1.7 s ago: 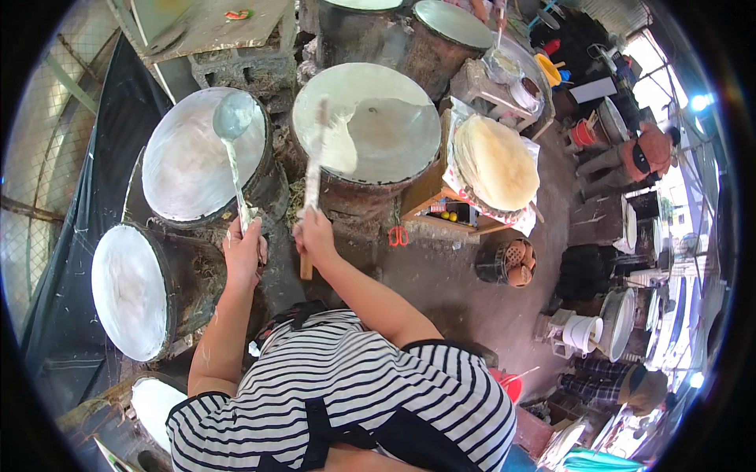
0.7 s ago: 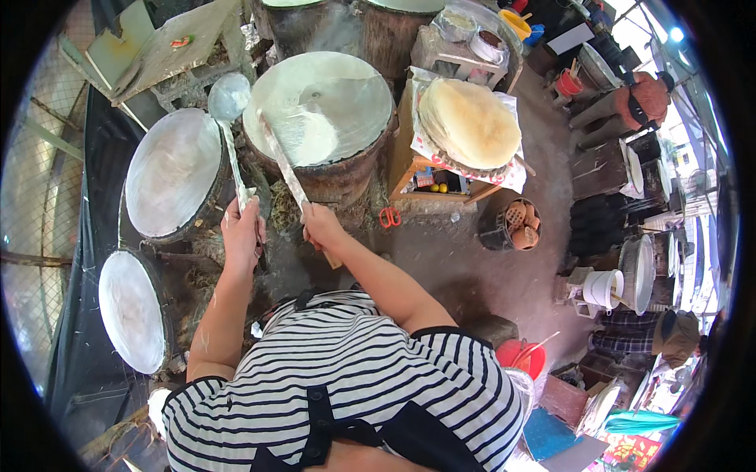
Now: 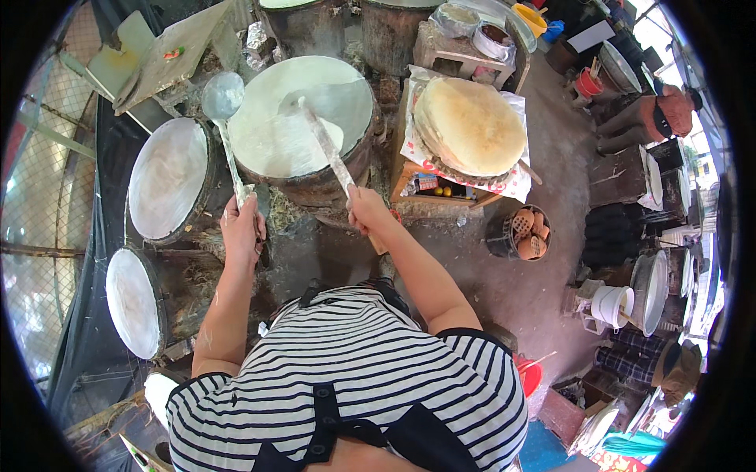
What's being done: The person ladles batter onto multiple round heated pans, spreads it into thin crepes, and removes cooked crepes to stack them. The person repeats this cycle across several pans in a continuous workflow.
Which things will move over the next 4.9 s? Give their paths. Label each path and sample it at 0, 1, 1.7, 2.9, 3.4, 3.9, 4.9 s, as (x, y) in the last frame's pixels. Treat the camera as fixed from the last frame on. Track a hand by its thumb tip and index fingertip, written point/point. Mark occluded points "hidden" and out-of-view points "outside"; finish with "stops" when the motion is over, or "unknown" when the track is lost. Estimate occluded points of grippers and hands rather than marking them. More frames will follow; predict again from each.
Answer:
metal ladle: (228, 144) (254, 136) (234, 146) (252, 142) (243, 156) (255, 123) (201, 117)
long flat spreader with wooden handle: (339, 169) (352, 155) (365, 99) (357, 117) (327, 123) (347, 148) (339, 116)
left hand: (252, 195)/(254, 196) (285, 182)/(285, 189) (265, 184)/(268, 191) (275, 183)/(278, 189) (265, 191)/(269, 198) (263, 166)/(249, 153) (186, 164)/(202, 153)
right hand: (346, 189)/(345, 209) (377, 172)/(376, 169) (388, 119)/(392, 120) (364, 155)/(365, 137) (354, 142)/(343, 127) (348, 183)/(356, 165) (357, 149)/(354, 136)

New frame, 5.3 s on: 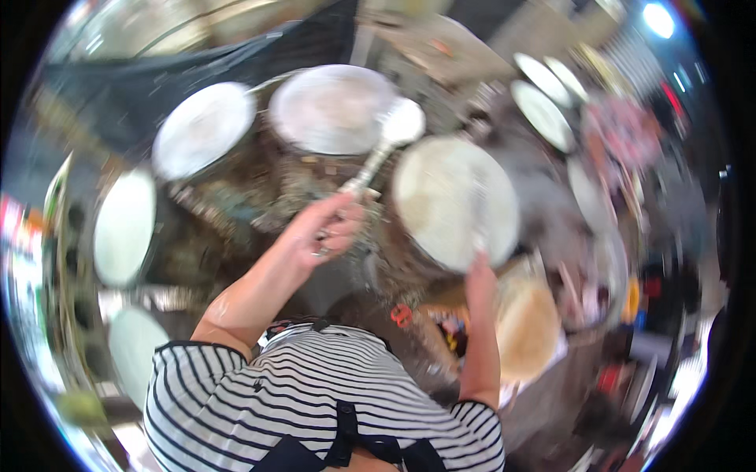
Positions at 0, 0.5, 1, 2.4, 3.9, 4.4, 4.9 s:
metal ladle: (376, 159) (139, 290) (179, 459) outside hidden (272, 464) outside
long flat spreader with wooden handle: (480, 224) (151, 304) (189, 449) (237, 467) (193, 442) outside outside
thin round crepe: (124, 227) (124, 227) (129, 234) (107, 226) (544, 278) (514, 322) (525, 321)
left hand: (345, 195)/(363, 198) (167, 318)/(176, 309) (181, 469)/(176, 458) outside (245, 461)/(240, 455) outside outside
right hand: (476, 261)/(482, 250) (210, 330)/(198, 310) (143, 191)/(143, 177) (118, 195)/(120, 194) (584, 309)/(582, 298) (534, 357)/(531, 356) (456, 339)/(454, 334)

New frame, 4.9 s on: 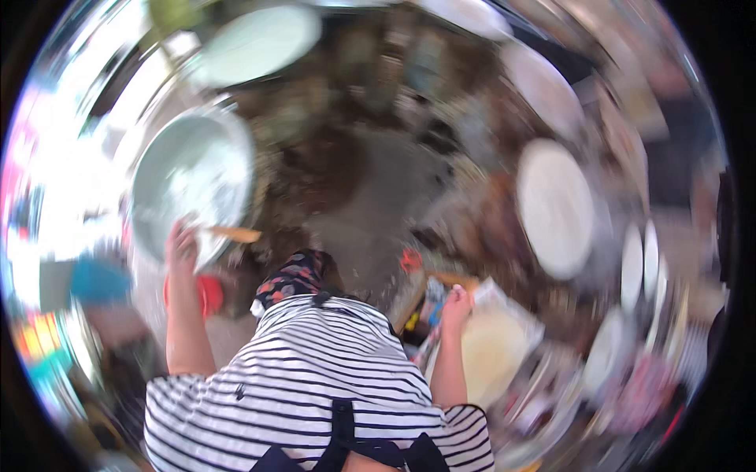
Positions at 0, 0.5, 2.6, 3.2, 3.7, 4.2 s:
metal ladle: (185, 210) (190, 221) (153, 169) outside (562, 80) (559, 93)
long flat spreader with wooden handle: (210, 230) (207, 226) (175, 48) (509, 75) (526, 132) (526, 123)
left hand: (179, 221)/(184, 217) (202, 227)/(209, 227) (169, 182)/(171, 191) outside/(415, 1) (543, 81)/(536, 79) (531, 81)/(544, 81)
right hand: (450, 293)/(452, 290) (227, 221)/(231, 226) (239, 42)/(231, 38) (486, 90)/(485, 90) (505, 132)/(502, 131) (504, 115)/(507, 117)

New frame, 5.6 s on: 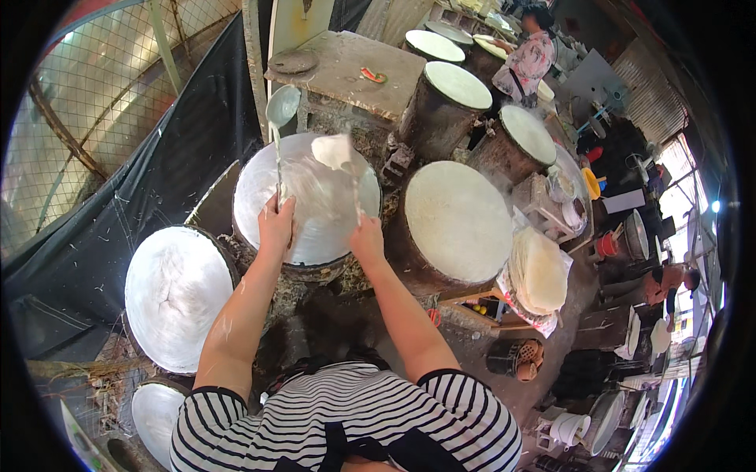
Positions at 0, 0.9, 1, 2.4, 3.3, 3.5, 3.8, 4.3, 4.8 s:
metal ladle: (278, 147) (247, 190) (243, 191) (224, 219) (205, 235) (206, 239) (199, 261) (187, 266) (187, 266)
long flat spreader with wooden handle: (357, 195) (322, 190) (315, 193) (318, 172) (305, 192) (290, 177) (319, 208) (263, 268) (275, 273)
left hand: (296, 199)/(294, 199) (268, 237)/(269, 241) (265, 239)/(266, 242) (258, 263)/(260, 269) (239, 279)/(244, 286) (241, 286)/(246, 294) (235, 303)/(241, 312) (215, 314)/(218, 319) (211, 315)/(214, 319)
right hand: (357, 230)/(360, 217) (326, 227)/(332, 214) (325, 226)/(330, 214) (340, 197)/(334, 187) (353, 192)/(340, 187) (338, 181)/(324, 176) (368, 200)/(361, 191) (268, 285)/(262, 296) (277, 291)/(271, 302)

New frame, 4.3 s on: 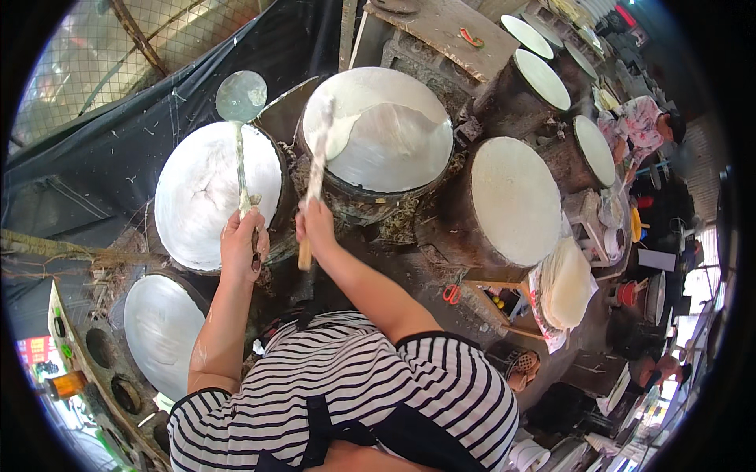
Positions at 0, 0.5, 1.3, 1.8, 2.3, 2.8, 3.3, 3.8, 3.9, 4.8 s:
metal ladle: (241, 153) (240, 155) (291, 149) (325, 153) (359, 154) (362, 150) (339, 140) (310, 134) (304, 132) (330, 131)
long flat spreader with wooden handle: (315, 183) (325, 191) (329, 196) (347, 207) (370, 213) (387, 200) (421, 182) (438, 153) (441, 135) (447, 155)
left hand: (255, 210)/(256, 217) (250, 211)/(251, 217) (288, 205)/(288, 214) (321, 207)/(319, 218) (353, 206)/(351, 219) (360, 199)/(360, 212) (337, 190)/(340, 199) (308, 183)/(310, 192) (302, 181)/(305, 190) (325, 180)/(324, 190)
right hand: (315, 201)/(305, 211) (322, 210)/(312, 220) (336, 218)/(330, 231) (357, 225)/(353, 240) (382, 237)/(378, 243) (405, 226)/(405, 232) (431, 207)/(432, 217) (443, 182)/(448, 190) (447, 162)/(452, 169) (436, 189)/(447, 171)

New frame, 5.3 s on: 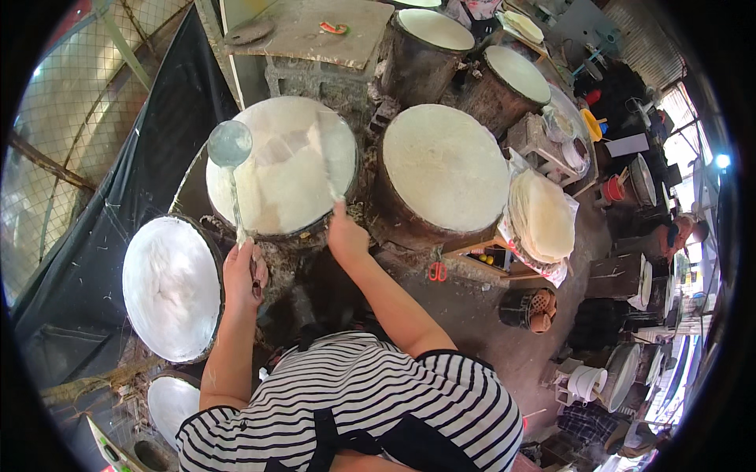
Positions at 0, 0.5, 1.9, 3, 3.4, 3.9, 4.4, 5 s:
metal ladle: (235, 198) (228, 204) (231, 222) (269, 451) outside outside outside outside
long flat spreader with wooden handle: (331, 183) (303, 170) (248, 204) (230, 350) outside (468, 466) (473, 466) outside
thin round crepe: hidden hidden hidden outside outside outside outside (557, 313)
left hand: (249, 240)/(252, 250) (244, 244)/(250, 256) (228, 233)/(235, 239) (309, 447)/(315, 439) outside outside outside outside
right hand: (336, 221)/(342, 196) (337, 205)/(330, 183) (276, 247)/(276, 230) (314, 349)/(290, 337) (399, 471)/outside outside outside (558, 306)/(550, 302)

